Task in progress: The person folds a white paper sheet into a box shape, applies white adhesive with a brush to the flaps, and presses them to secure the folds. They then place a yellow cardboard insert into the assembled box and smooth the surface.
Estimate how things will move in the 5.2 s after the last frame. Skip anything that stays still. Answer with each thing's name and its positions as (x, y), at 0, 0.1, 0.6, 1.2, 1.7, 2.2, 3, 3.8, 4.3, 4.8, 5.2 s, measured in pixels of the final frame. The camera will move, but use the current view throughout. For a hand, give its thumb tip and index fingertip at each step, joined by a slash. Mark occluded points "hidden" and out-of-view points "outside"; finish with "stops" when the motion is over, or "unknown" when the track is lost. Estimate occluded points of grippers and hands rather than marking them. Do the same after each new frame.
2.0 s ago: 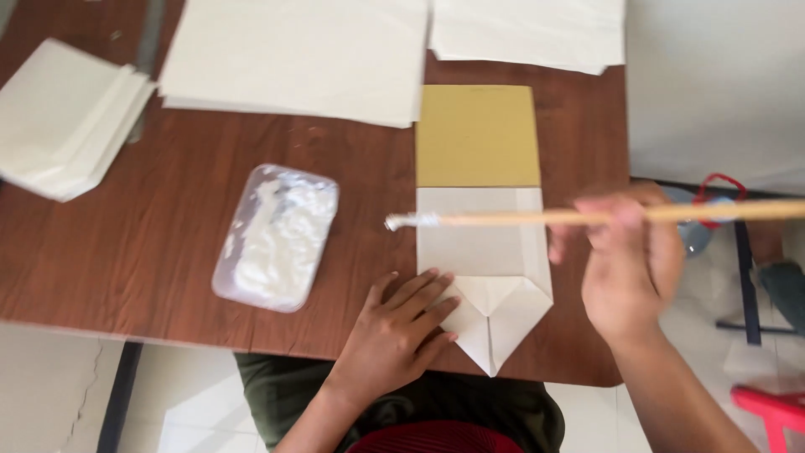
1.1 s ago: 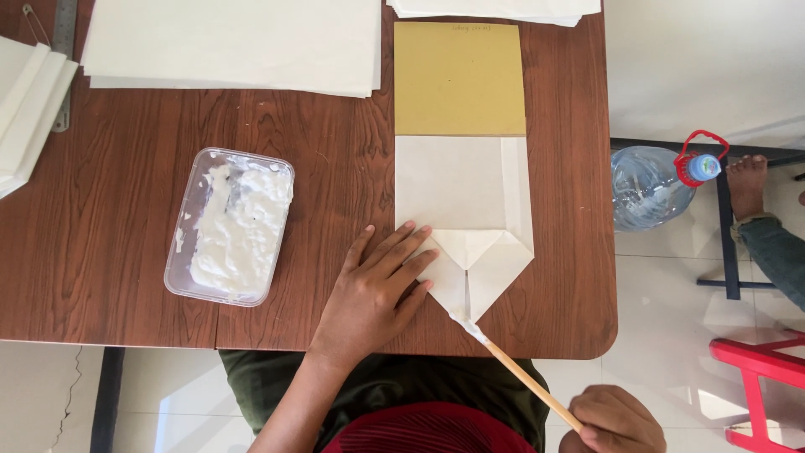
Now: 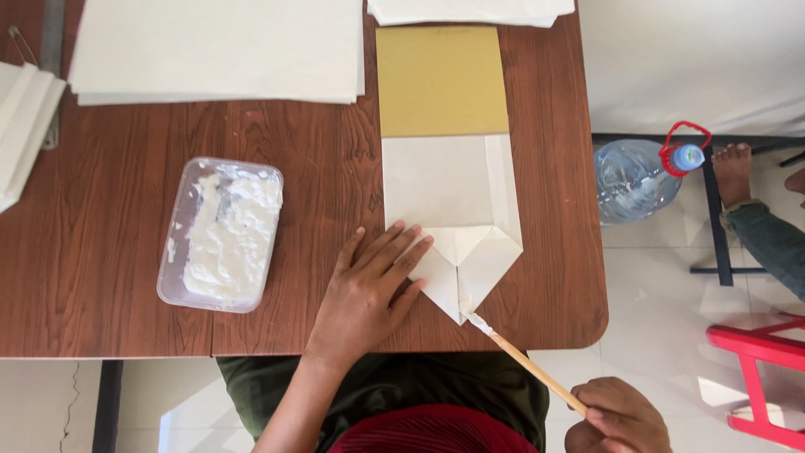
wooden glue brush: (543, 377) (548, 378) (541, 379) (546, 380) (552, 379) (550, 371) (563, 382) (556, 239) (197, 156) (203, 172) (203, 172)
folded white paper bag: (450, 218) (451, 215) (450, 215) (452, 214) (451, 215) (452, 215) (451, 216) (447, 210) (442, 235) (438, 242) (434, 251)
left hand: (420, 277)/(428, 239) (421, 276)/(427, 238) (421, 276)/(427, 239) (422, 277)/(426, 242) (421, 276)/(427, 249) (397, 270)/(425, 247) (398, 270)/(425, 247) (399, 279)/(421, 244) (412, 270)/(425, 238) (403, 296)/(415, 257) (399, 332)/(405, 295)
right hand: (603, 423)/(591, 407) (629, 434)/(606, 411) (610, 420)/(594, 406) (636, 436)/(607, 413) (638, 435)/(609, 411) (651, 446)/(619, 416) (641, 417)/(604, 402) (627, 264)/(621, 238) (141, 141)/(177, 161) (248, 156)/(261, 156) (490, 346)/(490, 312)

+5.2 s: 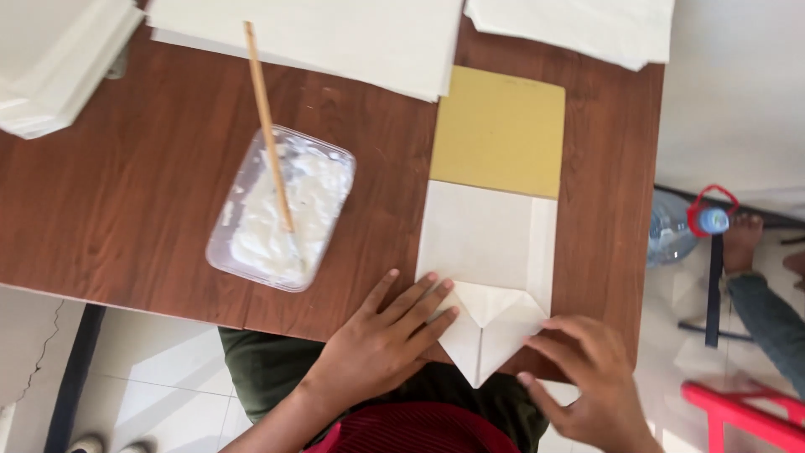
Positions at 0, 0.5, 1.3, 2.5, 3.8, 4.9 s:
folded white paper bag: (485, 271) (480, 287) (486, 278) (489, 274) stops
left hand: (440, 345)/(454, 309) (447, 356)/(447, 347) (454, 357)/(446, 352) (460, 338)/(445, 340) (459, 347)/(472, 320) (451, 336)/(473, 317)
right hand: (522, 374)/(529, 341) (506, 365)/(510, 361) (505, 362)/(506, 364) (495, 343)/(502, 351) (479, 324)/(517, 328) (488, 330)/(517, 324)

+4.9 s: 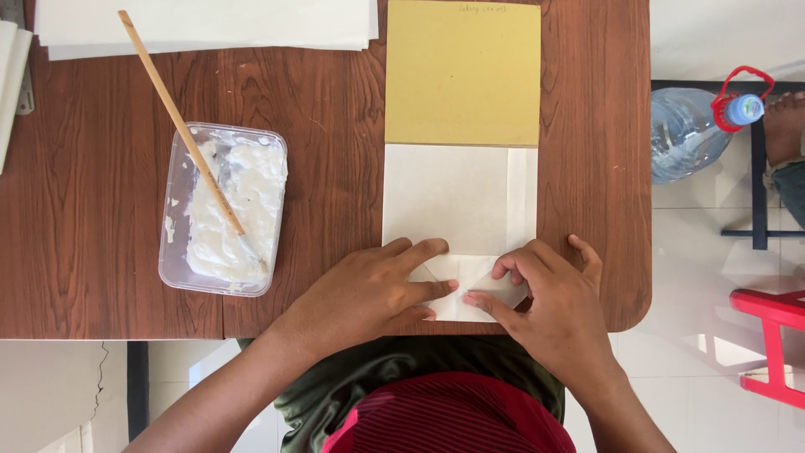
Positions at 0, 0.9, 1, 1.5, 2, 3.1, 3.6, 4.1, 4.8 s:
folded white paper bag: (459, 230) (459, 231) (459, 230) (457, 231) (460, 230) (458, 232) (469, 274) (495, 298) (447, 288)
yellow cardboard template: (462, 88) (462, 88) (462, 88) (462, 88) (462, 88) (462, 88) (455, 137) (447, 168) (250, 200)
left hand: (429, 310)/(450, 287) (439, 294)/(455, 278) (438, 291)/(455, 278) (438, 307)/(456, 278) (438, 318)/(462, 282) (443, 321)/(436, 296) (453, 365)/(461, 356) (436, 418)/(424, 366) (236, 344)/(242, 302)
right hand: (471, 296)/(501, 284) (468, 284)/(499, 287) (479, 275)/(502, 284) (476, 304)/(502, 289) (479, 319)/(500, 293) (490, 298)/(491, 312) (518, 383)/(532, 410) (513, 371)/(514, 337) (514, 390)/(555, 403)

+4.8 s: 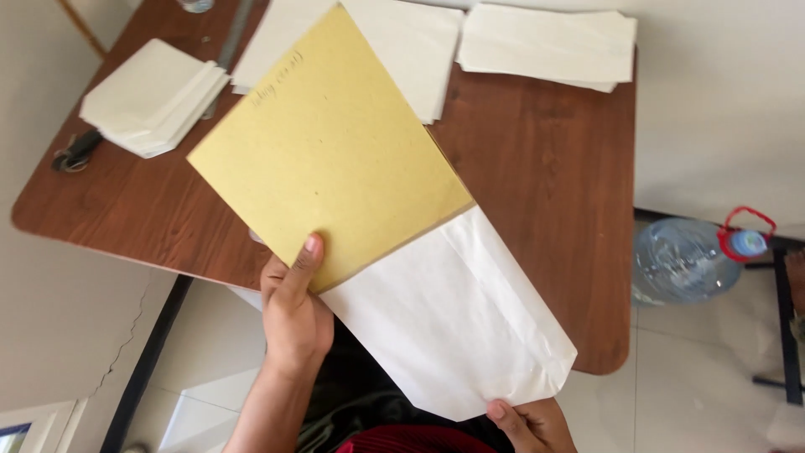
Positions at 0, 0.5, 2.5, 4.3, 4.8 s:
folded white paper bag: (453, 317) (724, 336) (161, 84) stops
yellow cardboard template: (342, 170) (323, 121) (509, 240) hidden hidden
white paper sheet: hidden hidden hidden (391, 16) (510, 180)
left hand: (312, 239)/(322, 219) (265, 91)/(270, 91) (65, 66)/(35, 54) (468, 101)/(455, 105) (535, 232)/(549, 205)
right hand: (494, 402)/(530, 428) (734, 446)/(735, 380) (563, 310)/(570, 290) unknown

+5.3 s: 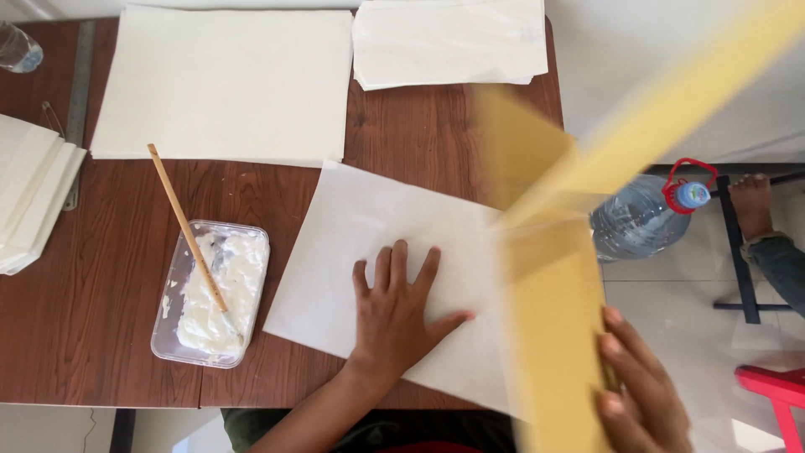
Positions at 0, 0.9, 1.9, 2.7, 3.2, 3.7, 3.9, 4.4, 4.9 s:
yellow cardboard template: (560, 252) (438, 235) (448, 230) (454, 227) (456, 229) (456, 231) (456, 232) (456, 233) (456, 173)
white paper sheet: (409, 279) (385, 321) (390, 316) stops
left hand: (464, 317)/(435, 249) (371, 312)/(366, 264) (372, 311)/(368, 254) (376, 312)/(375, 255) (376, 312)/(375, 255) unknown
right hand: (575, 405)/(584, 390) (519, 335)/(462, 290) (473, 369)/(479, 297) (489, 365)/(495, 308) (488, 369)/(487, 326) (492, 368)/(488, 327) (491, 369)/(488, 328) (492, 367)/(489, 328) (502, 360)/(497, 332)

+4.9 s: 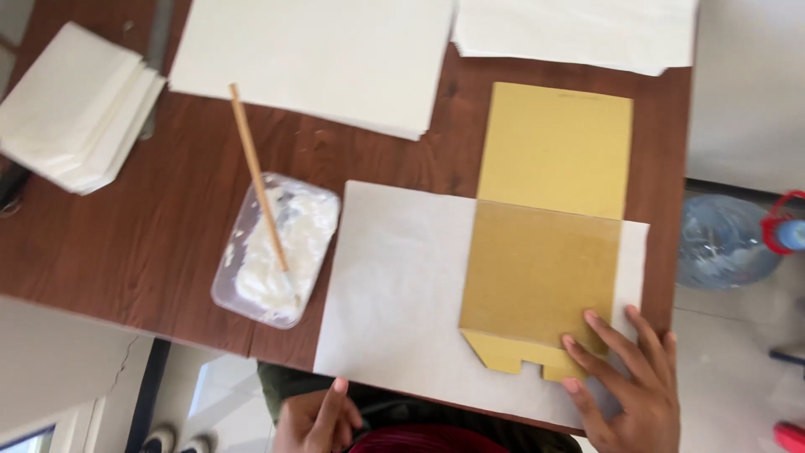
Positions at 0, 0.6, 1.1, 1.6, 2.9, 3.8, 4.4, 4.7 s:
white paper sheet: (440, 299) (442, 299) (521, 317) (525, 314) (524, 315) (527, 315) stops
left hand: (345, 374)/(360, 423) (376, 385)/(369, 413) (549, 440)/outside (570, 433)/(547, 445) (519, 362)/(536, 294) (527, 368)/(544, 297) (520, 395)/(557, 308) (521, 403)/(556, 310)
right hand: (569, 374)/(568, 344) (569, 364)/(568, 338) (580, 372)/(567, 350) (593, 373)/(613, 317) (661, 375)/(638, 349) (643, 368)/(623, 347) (629, 364)/(617, 347) (635, 365)/(620, 348)

